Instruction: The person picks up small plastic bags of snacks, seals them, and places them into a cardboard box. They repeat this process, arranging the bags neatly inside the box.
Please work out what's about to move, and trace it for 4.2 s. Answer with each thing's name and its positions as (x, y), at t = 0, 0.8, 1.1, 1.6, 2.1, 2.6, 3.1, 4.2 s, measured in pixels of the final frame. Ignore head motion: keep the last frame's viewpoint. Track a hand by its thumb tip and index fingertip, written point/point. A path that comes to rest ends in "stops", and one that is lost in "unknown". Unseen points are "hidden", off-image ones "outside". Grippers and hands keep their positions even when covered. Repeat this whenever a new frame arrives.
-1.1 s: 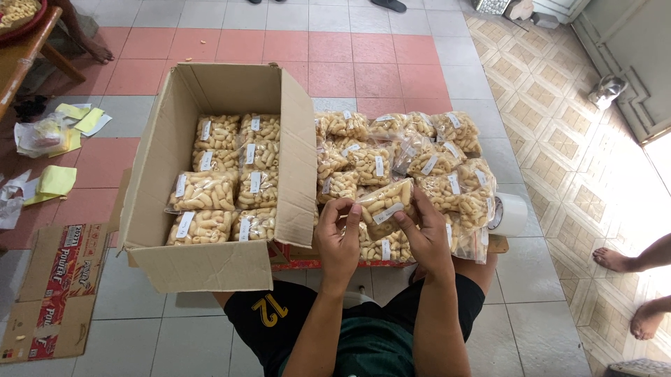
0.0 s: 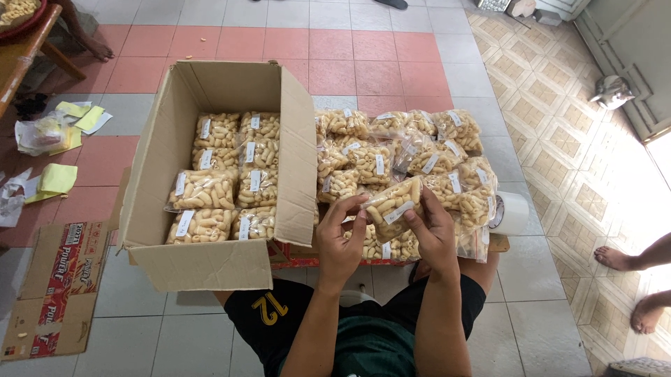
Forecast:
clear snack bag with white label: (392, 207) (392, 209) (398, 193) (325, 161) (190, 130) (215, 155) (212, 155) (203, 153)
left hand: (359, 211)/(364, 197) (356, 207)/(367, 201) (365, 214)/(365, 194) (271, 194)/(267, 173) (200, 196)/(195, 185) (208, 210)/(204, 190) (208, 211)/(203, 194) (229, 209)/(196, 190)
right hand: (413, 212)/(416, 186) (409, 214)/(412, 187) (409, 200)/(427, 174) (331, 170)/(346, 132) (200, 129)/(189, 111) (201, 147)/(203, 140) (202, 142)/(199, 129) (240, 204)/(182, 148)

